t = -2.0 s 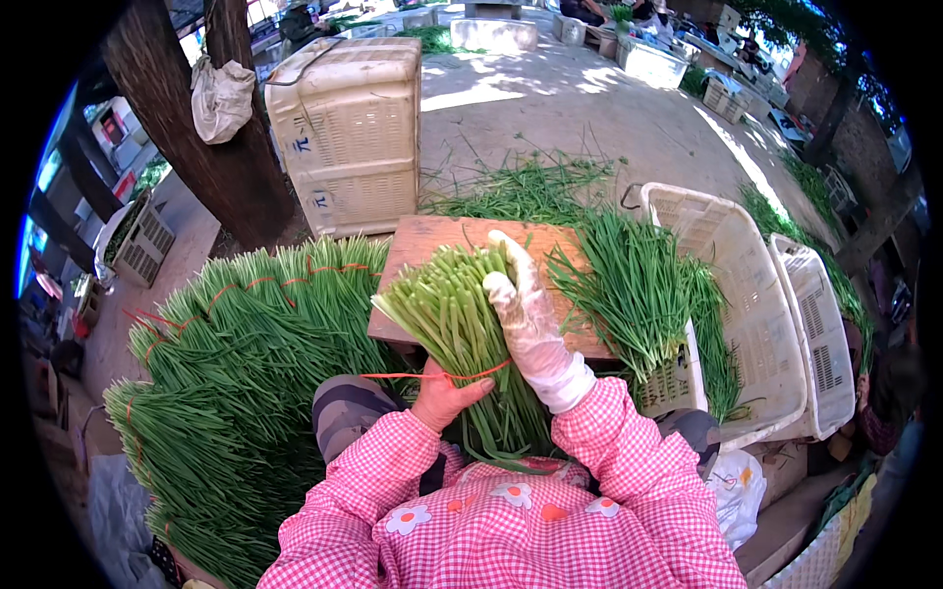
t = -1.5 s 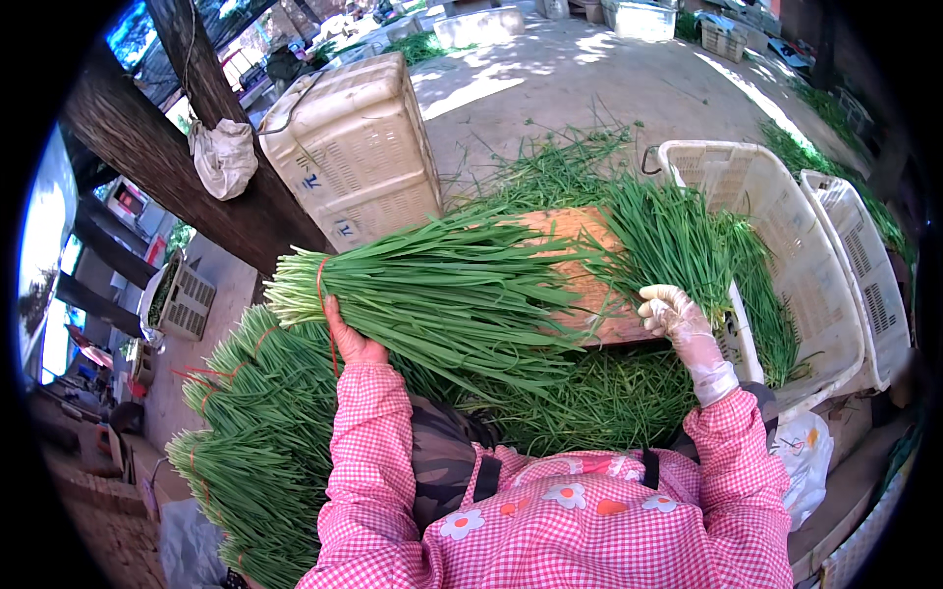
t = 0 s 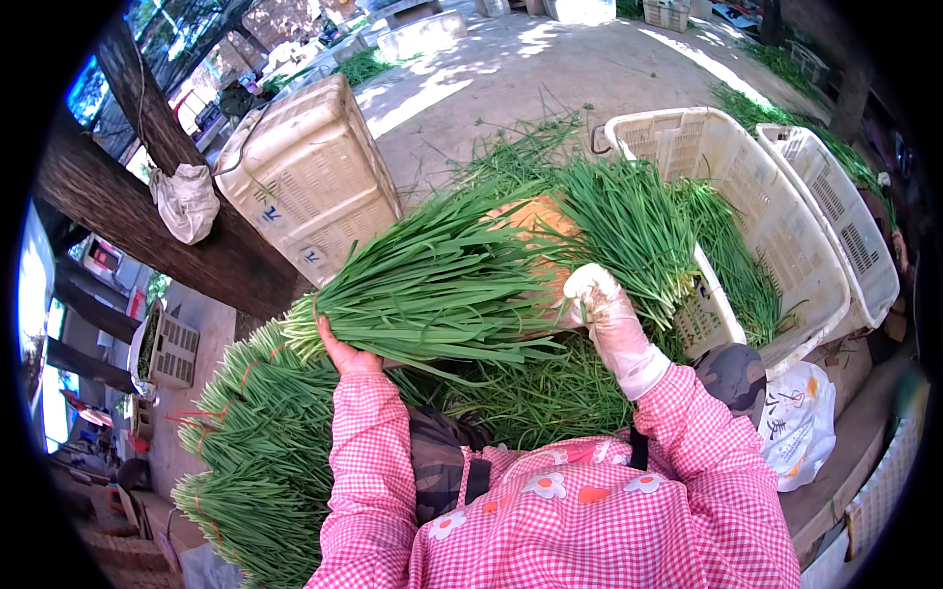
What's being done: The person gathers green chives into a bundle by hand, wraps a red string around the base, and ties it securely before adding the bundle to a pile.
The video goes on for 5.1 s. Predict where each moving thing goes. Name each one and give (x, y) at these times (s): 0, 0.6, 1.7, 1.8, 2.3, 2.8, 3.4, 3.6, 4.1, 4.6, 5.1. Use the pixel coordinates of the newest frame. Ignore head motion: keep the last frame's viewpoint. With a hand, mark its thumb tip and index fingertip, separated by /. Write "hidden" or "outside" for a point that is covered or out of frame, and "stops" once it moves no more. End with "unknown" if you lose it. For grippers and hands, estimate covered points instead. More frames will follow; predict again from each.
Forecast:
bundle of green chives tied with red string: (420, 292) (421, 295) (421, 285) (423, 286) (427, 298) (445, 283) (422, 306) (419, 300) (430, 309) (432, 311) (416, 302)
left hand: (318, 316)/(332, 294) (323, 314)/(341, 296) (334, 306)/(352, 292) (338, 305)/(355, 292) (345, 303)/(365, 288) (366, 290)/(386, 278) (329, 307)/(347, 290) (325, 310)/(341, 291) (331, 308)/(350, 291) (332, 308)/(345, 290) (323, 315)/(337, 296)
right hand: (584, 285)/(576, 289) (586, 283)/(581, 291) (513, 360)/(498, 354) (504, 355)/(491, 339) (463, 471)/(457, 466) (419, 350)/(428, 339) (504, 410)/(509, 391) (558, 373)/(561, 364) (571, 257)/(573, 248) (619, 229)/(605, 241) (621, 246)/(613, 248)

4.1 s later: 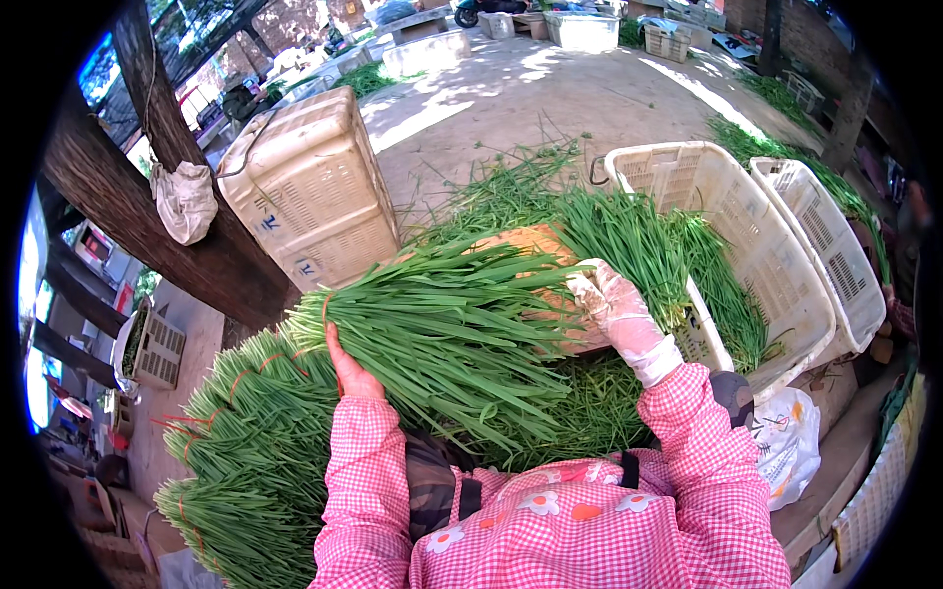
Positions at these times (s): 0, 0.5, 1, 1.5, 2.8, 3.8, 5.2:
bundle of green chives tied with red string: (427, 331) (429, 333) (414, 324) (422, 324) (487, 292) (496, 323) (505, 331)
left hand: (330, 324)/(349, 308) (331, 325)/(343, 307) (321, 330)/(335, 312) (319, 329)/(335, 313) (456, 345)/(471, 320) (480, 343)/(472, 327) (506, 349)/(496, 334)
right hand: (572, 288)/(573, 279) (617, 263)/(603, 273) (620, 279)/(611, 280) (562, 355)/(544, 350) (554, 374)/(534, 316) (560, 329)/(561, 292) (494, 320)/(483, 295)

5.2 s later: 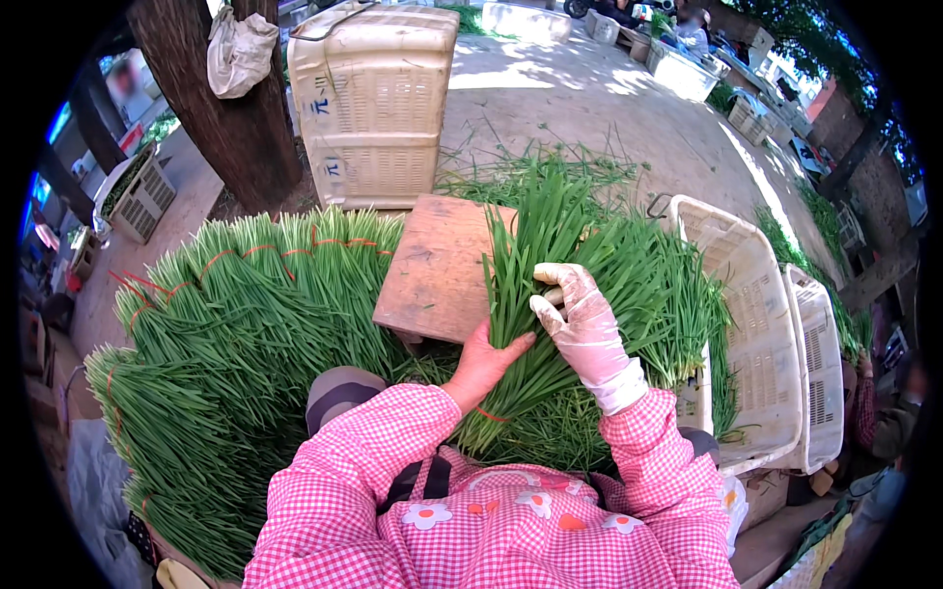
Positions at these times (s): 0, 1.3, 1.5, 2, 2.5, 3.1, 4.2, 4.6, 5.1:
bundle of green chives tied with red string: (533, 317) (532, 323) (529, 318) (528, 282) (537, 291) (526, 299) (517, 307) stops
left hand: (528, 335)/(522, 316) (529, 338)/(522, 320) (518, 331)/(512, 316) (496, 291)/(498, 277) (538, 338)/(491, 276) (505, 333)/(499, 304) (498, 326)/(493, 304) (502, 333)/(497, 309) (502, 336)/(498, 309)
right hand: (542, 304)/(544, 275) (527, 305)/(531, 291) (617, 283)/(600, 259) (562, 350)/(591, 305) (555, 317)/(569, 295) (559, 313)/(602, 277) (550, 308)/(550, 283) (546, 292)/(555, 260) (551, 297)/(560, 264)

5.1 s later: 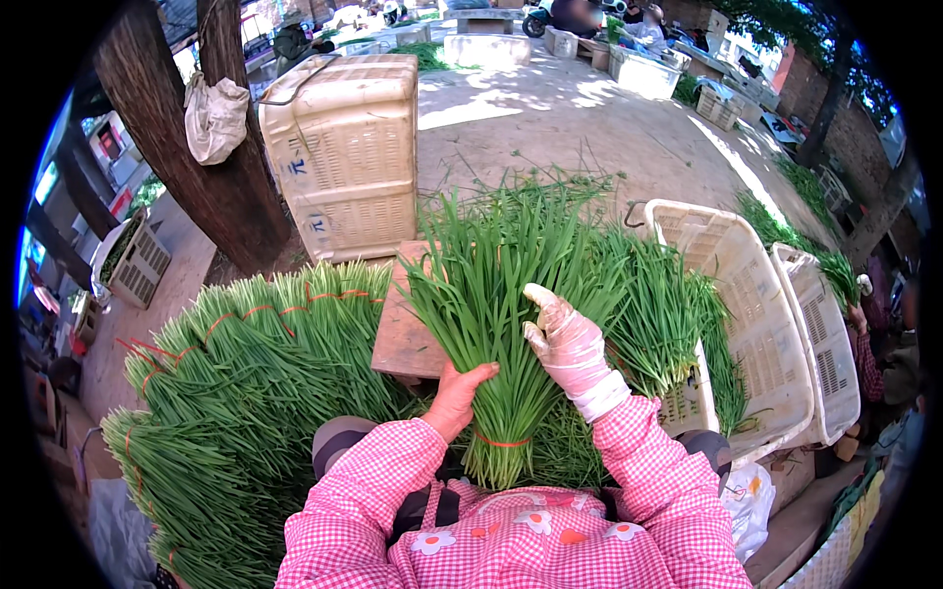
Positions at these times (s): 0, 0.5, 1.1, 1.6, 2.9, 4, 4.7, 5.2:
bundle of green chives tied with red string: (504, 339) (505, 344) (537, 363) (530, 345) (487, 321) (518, 353) (535, 379) (569, 378)
left hand: (493, 369)/(487, 343) (502, 374)/(493, 350) (523, 401)/(519, 377) (516, 392)/(511, 367) (440, 336)/(442, 320) (487, 383)/(483, 353) (502, 385)/(500, 367) (536, 401)/(532, 356)
right hand: (531, 326)/(535, 293) (574, 296)/(576, 288) (522, 304)/(523, 276) (616, 222)/(616, 209) (679, 342)/(681, 332) (578, 403)/(567, 386) (581, 428)/(573, 420) (579, 429)/(574, 408)

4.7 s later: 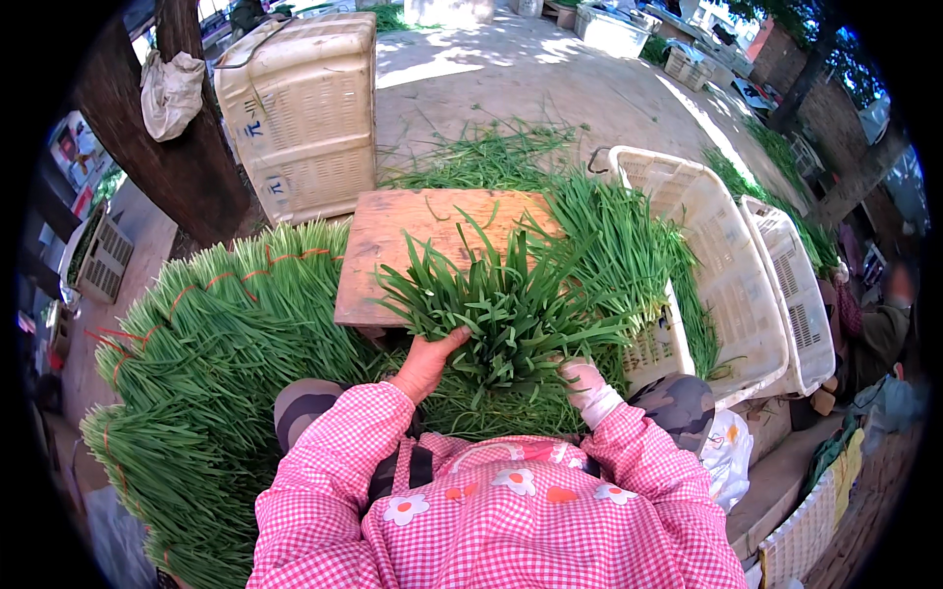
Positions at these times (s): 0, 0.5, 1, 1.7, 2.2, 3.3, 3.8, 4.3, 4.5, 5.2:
bundle of green chives tied with red string: (501, 324) (544, 316) (530, 286) (496, 328) (485, 338) (482, 338) (480, 337) (522, 283) (589, 231) (328, 360)
left hand: (466, 330)/(464, 312) (503, 342)/(495, 297) (315, 312)/(289, 260) (409, 298)/(394, 288) (299, 301)/(313, 304) (450, 374)/(449, 349) (449, 378)/(441, 368) (382, 435)/(429, 455) (442, 389)/(507, 404) (226, 384)/(263, 334)
right hand: (552, 374)/(543, 366) (550, 373)/(543, 352) (567, 305)/(557, 279) (540, 354)/(530, 335) (538, 347)/(528, 335) (506, 365)/(504, 356) (500, 370)/(499, 358) (574, 314)/(555, 298) (557, 313)/(553, 286) (387, 371)/(367, 325)

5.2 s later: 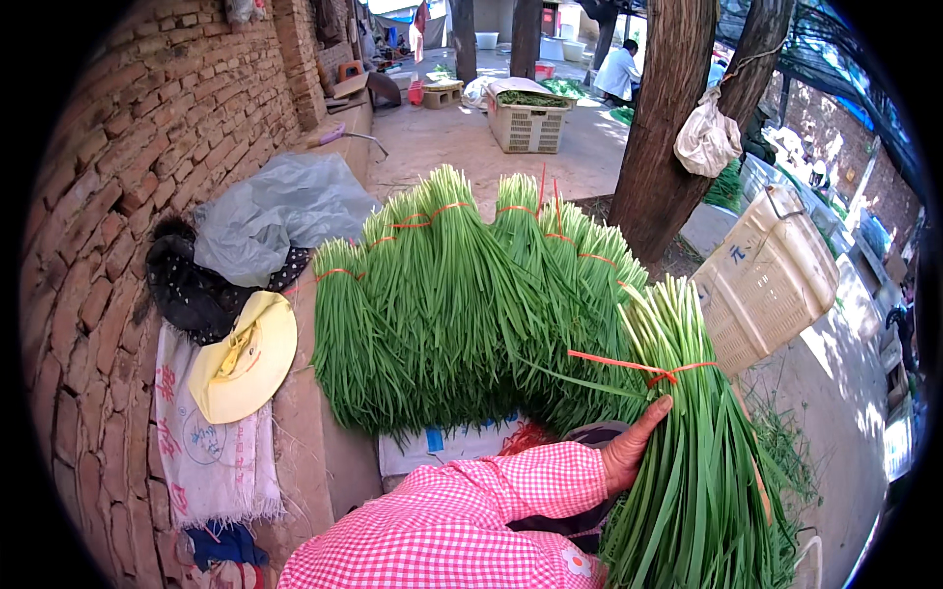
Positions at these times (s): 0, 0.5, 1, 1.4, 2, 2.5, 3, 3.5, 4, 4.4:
bundle of green chives tied with red string: (695, 464) (390, 298) (371, 322) stops
single red plastic string: hidden hidden hidden hidden hidden hidden hidden (559, 468) (629, 415) (629, 481)
left hand: (661, 394)/(694, 406) (359, 227)/(374, 229) (379, 289)/(354, 251) (576, 339)/(591, 297) (465, 487)/(464, 481) (513, 449)/(510, 446) (528, 474)/(529, 471) (532, 487)/(534, 483) (491, 481)/(496, 478) (643, 459)/(650, 458)
right hand: (676, 497)/(698, 467) (713, 538)/(730, 520) (680, 547)/(686, 534) (661, 550)/(667, 538) (637, 581)/(641, 571) (643, 573)/(647, 563) (597, 474)/(608, 452) (580, 463)/(581, 466) (697, 442)/(690, 443) (718, 483)/(707, 480)

